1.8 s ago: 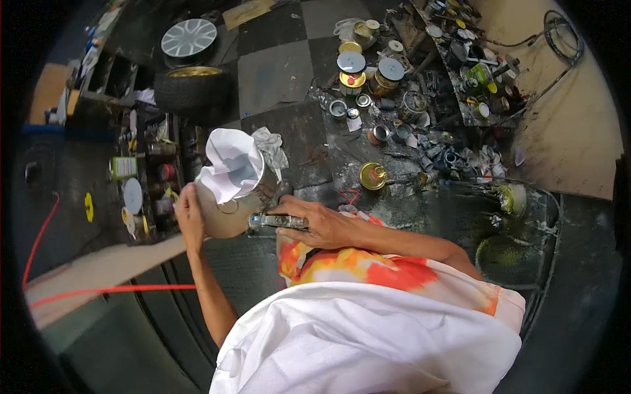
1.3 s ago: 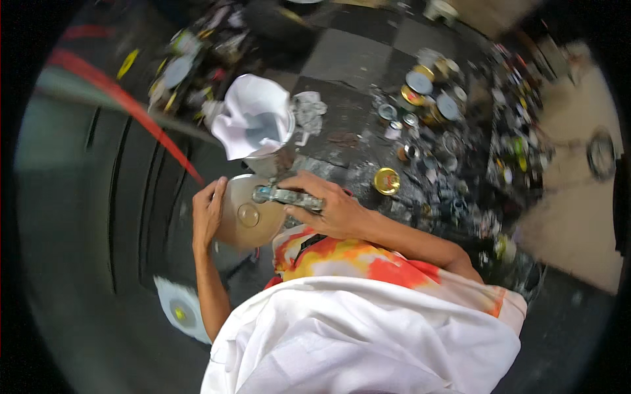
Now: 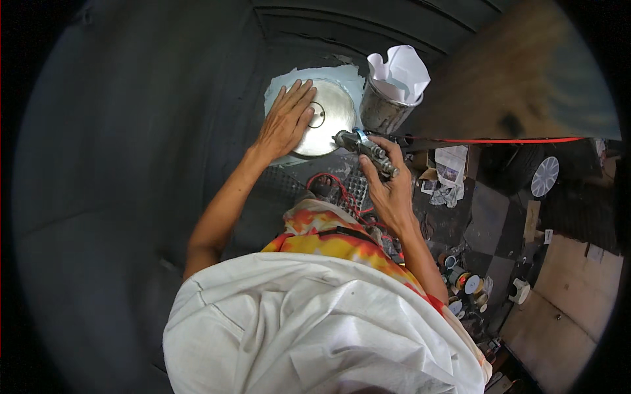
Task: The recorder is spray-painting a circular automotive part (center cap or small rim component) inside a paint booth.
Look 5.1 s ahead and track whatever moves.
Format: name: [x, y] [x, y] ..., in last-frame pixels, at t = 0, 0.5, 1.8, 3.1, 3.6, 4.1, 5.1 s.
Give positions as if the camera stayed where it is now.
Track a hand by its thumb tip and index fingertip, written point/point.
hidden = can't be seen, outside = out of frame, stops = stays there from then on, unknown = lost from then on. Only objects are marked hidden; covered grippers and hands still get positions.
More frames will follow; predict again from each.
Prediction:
round wheel center cap: [315, 116] [323, 107] [393, 200] [318, 127] [320, 116] [315, 123] [291, 136]
metal spray gun with paper-lined cup: [380, 123] [399, 116] [461, 216] [404, 177] [461, 180] [416, 181] [421, 149]
left hand: [311, 110]/[315, 90] [326, 113]/[327, 105] [326, 192]/[349, 182] [285, 157]/[316, 154] [264, 145]/[294, 144] [249, 153]/[275, 148] [280, 159]/[309, 158]
right hand: [365, 159]/[372, 141] [384, 156]/[392, 138] [443, 247]/[449, 228] [378, 220]/[389, 198] [430, 206]/[443, 187] [390, 220]/[403, 198] [389, 188]/[402, 165]

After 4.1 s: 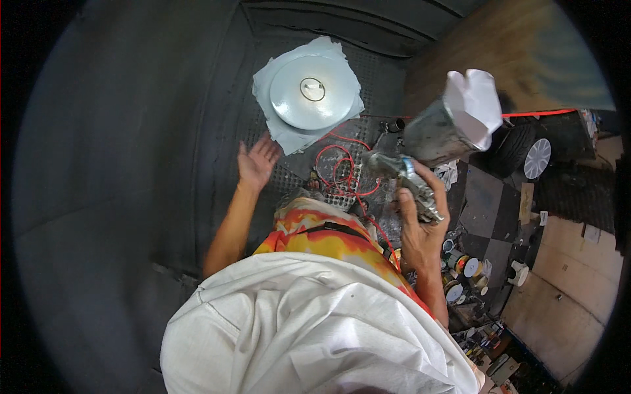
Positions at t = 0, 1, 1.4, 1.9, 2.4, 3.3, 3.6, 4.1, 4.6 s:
round wheel center cap: [313, 92] [300, 96] [293, 96] [283, 82] [286, 81] [290, 78] [307, 89] [297, 91] [297, 90]
metal spray gun with paper-lined cup: [426, 148] [432, 109] [406, 98] [386, 104] [380, 105] [371, 118] [428, 124] [387, 133] [426, 133]
left hand: [240, 140]/[267, 134] [273, 143]/[304, 140] [255, 138]/[286, 135] [217, 127]/[244, 114] [255, 137]/[287, 136] [242, 135]/[271, 127] [215, 105]/[245, 94] [246, 145]/[277, 140] [268, 141]/[299, 138]
right hand: [401, 192]/[413, 167] [401, 152]/[412, 129] [384, 144]/[394, 120] [365, 150]/[376, 126] [356, 148]/[367, 123] [350, 172]/[361, 145] [396, 158]/[407, 137] [367, 182]/[374, 158] [399, 177]/[409, 154]

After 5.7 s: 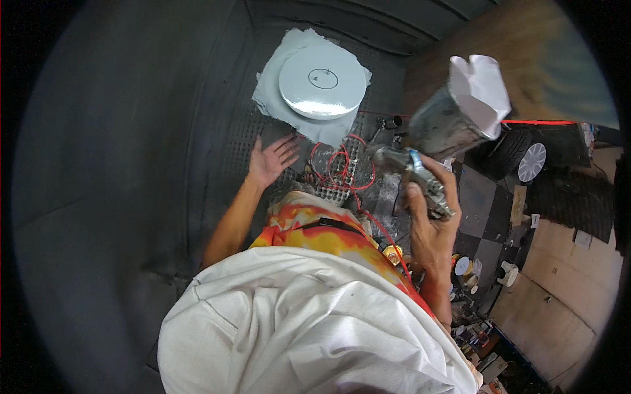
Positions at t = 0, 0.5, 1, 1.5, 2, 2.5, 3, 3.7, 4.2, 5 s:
round wheel center cap: [322, 81] [321, 82] [324, 83] [303, 69] [310, 65] [308, 65] [317, 59] [310, 60] [310, 61] [319, 65]
metal spray gun with paper-lined cup: [434, 140] [450, 138] [473, 134] [462, 138] [470, 156] [468, 166] [461, 158] [460, 158] [458, 161] [483, 170]
left hand: [258, 134]/[290, 136] [280, 136]/[314, 139] [275, 127]/[298, 119] [232, 106]/[259, 102] [241, 51]/[257, 64] [261, 35]/[269, 53] [271, 32]/[285, 37] [272, 37]/[283, 41] [282, 32]/[291, 29] [246, 40]/[263, 36]
right hand: [411, 185]/[422, 161] [423, 176]/[433, 155] [442, 165]/[454, 145] [434, 178]/[441, 155] [449, 191]/[456, 167] [442, 197]/[450, 175] [440, 190]/[445, 170] [435, 190]/[443, 171] [423, 202]/[436, 189] [458, 208]/[470, 189]

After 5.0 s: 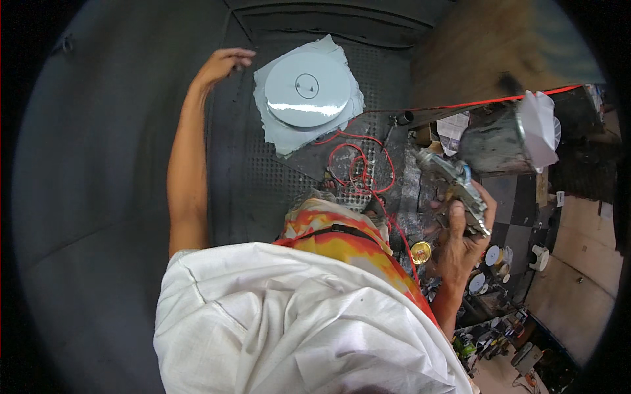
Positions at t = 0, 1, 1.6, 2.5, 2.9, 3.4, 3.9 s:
metal spray gun with paper-lined cup: [478, 160] [479, 129] [462, 102] [520, 176] [542, 311] [472, 391] outside
paint-covered square turntable stand: [309, 98] [309, 94] [313, 94] [323, 80] stops
left hand: [238, 67]/[253, 60] [272, 141]/[304, 135] [246, 147]/[274, 145] [366, 215]/[356, 215] [465, 307]/[477, 292] [467, 364]/[470, 364] [443, 390]/[447, 387]
right hand: [455, 202]/[468, 181] [454, 176]/[466, 158] [438, 165]/[450, 140] [474, 216]/[489, 194] [515, 305]/[530, 305] [476, 373]/[476, 374] outside/[439, 393]

